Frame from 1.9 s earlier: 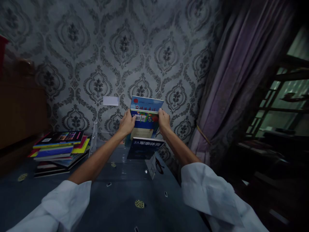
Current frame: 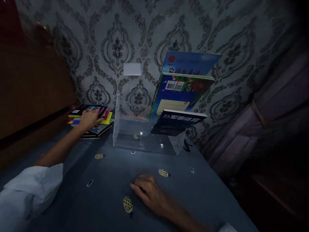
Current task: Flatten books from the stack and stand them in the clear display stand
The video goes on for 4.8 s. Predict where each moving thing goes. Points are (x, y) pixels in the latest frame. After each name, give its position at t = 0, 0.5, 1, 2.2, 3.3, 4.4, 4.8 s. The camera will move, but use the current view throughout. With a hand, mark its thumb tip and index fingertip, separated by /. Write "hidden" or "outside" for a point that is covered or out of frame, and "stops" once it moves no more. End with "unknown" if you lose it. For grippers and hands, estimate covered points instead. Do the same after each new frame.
black and magenta book with purple burst cover: (88, 111) (84, 118) (80, 172) (126, 197) (130, 190) (128, 192) (128, 192)
left hand: (102, 118)/(98, 113) (80, 130)/(85, 127) (51, 196)/(69, 181) (95, 224)/(118, 208) (130, 172)/(136, 163) (138, 171)/(138, 157) (141, 210)/(142, 178)
right hand: (131, 185)/(139, 197) (131, 186)/(138, 198) (130, 186)/(136, 197) (136, 181)/(132, 180) (140, 183)/(135, 174) (139, 170)/(136, 159) (140, 170)/(136, 160)

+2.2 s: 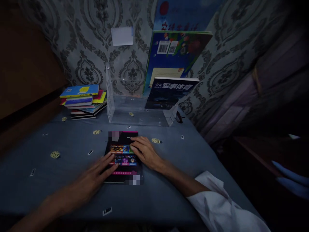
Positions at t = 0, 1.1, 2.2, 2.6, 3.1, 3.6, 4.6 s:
left hand: (100, 177)/(117, 165) (127, 141)/(132, 135) (134, 141)/(135, 130) (136, 166)/(138, 146) (135, 184)/(142, 166) (134, 185)/(142, 168) (136, 184)/(139, 170)
right hand: (131, 146)/(129, 147) (136, 149)/(131, 143) (135, 140)/(132, 131) (136, 139)/(132, 132) (136, 139)/(132, 133) (145, 164)/(135, 156) (150, 190)/(140, 185)

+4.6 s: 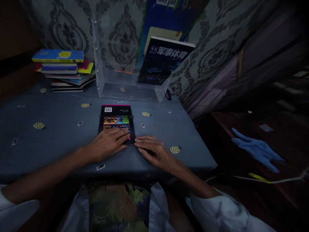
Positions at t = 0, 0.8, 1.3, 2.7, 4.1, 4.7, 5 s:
black and magenta book with purple burst cover: (117, 124) (117, 128) (113, 158) (121, 125) (120, 122) stops
left hand: (127, 146)/(130, 137) (108, 125)/(111, 113) (105, 147)/(113, 132) (111, 115)/(113, 108) (125, 111)/(130, 107) (130, 130)/(138, 128) (129, 143)/(142, 140)
right hand: (139, 149)/(131, 145) (128, 130)/(125, 119) (136, 174)/(127, 158) (133, 117)/(129, 115) (130, 112)/(127, 106) (134, 112)/(127, 105) (131, 113)/(128, 106)

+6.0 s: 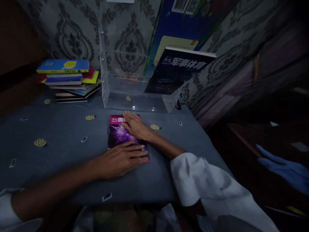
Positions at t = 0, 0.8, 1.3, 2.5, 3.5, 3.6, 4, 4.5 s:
black and magenta book with purple burst cover: (127, 137) (127, 137) (127, 137) (127, 137) (122, 139) (119, 139) (113, 142) (114, 140)
left hand: (137, 165)/(149, 161) (124, 129)/(134, 127) (117, 116)/(128, 124) (123, 128)/(121, 116) (122, 124)/(120, 115) (122, 125)/(121, 116) (132, 133)/(129, 127) (133, 137)/(130, 138)
right hand: (121, 124)/(121, 114) (130, 160)/(125, 143) (121, 182)/(111, 165) (139, 180)/(129, 162) (136, 124)/(133, 117) (137, 122)/(135, 117) (143, 121)/(137, 119) (149, 121)/(143, 121)

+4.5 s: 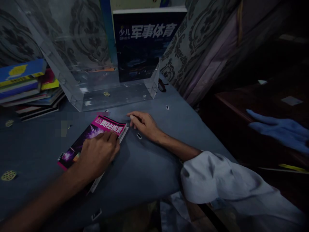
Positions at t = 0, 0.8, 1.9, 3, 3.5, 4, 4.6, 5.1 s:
black and magenta book with purple burst cover: (95, 149) (97, 145) (105, 138) (105, 137) (106, 139) (102, 141) (101, 135) (110, 152)
left hand: (115, 139)/(113, 141) (96, 130)/(93, 126) (88, 123)/(90, 115) (118, 189)/(126, 159) (96, 150)/(98, 134) (86, 133)/(88, 125) (71, 143)/(85, 136) (89, 160)/(106, 155)
right hand: (129, 117)/(124, 118) (120, 127)/(114, 124) (105, 124)/(99, 118) (113, 123)/(108, 116) (109, 143)/(108, 126) (108, 159)/(108, 132) (122, 122)/(113, 120) (94, 148)/(81, 143)

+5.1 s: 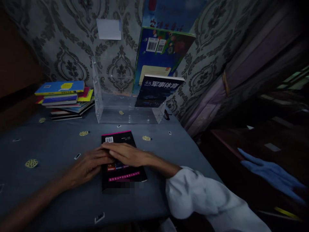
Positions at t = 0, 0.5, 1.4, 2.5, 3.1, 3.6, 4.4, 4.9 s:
left hand: (103, 162)/(118, 161) (99, 163)/(113, 154) (112, 145)/(115, 137) (130, 148)/(133, 138) (134, 181)/(141, 164) (126, 182)/(133, 168) (96, 177)/(107, 162) (103, 211)/(122, 202)
right hand: (111, 152)/(101, 145) (112, 146)/(106, 139) (121, 143)/(121, 135) (134, 148)/(128, 142) (144, 180)/(134, 167) (146, 187)/(134, 178) (112, 173)/(103, 164) (136, 206)/(119, 198)

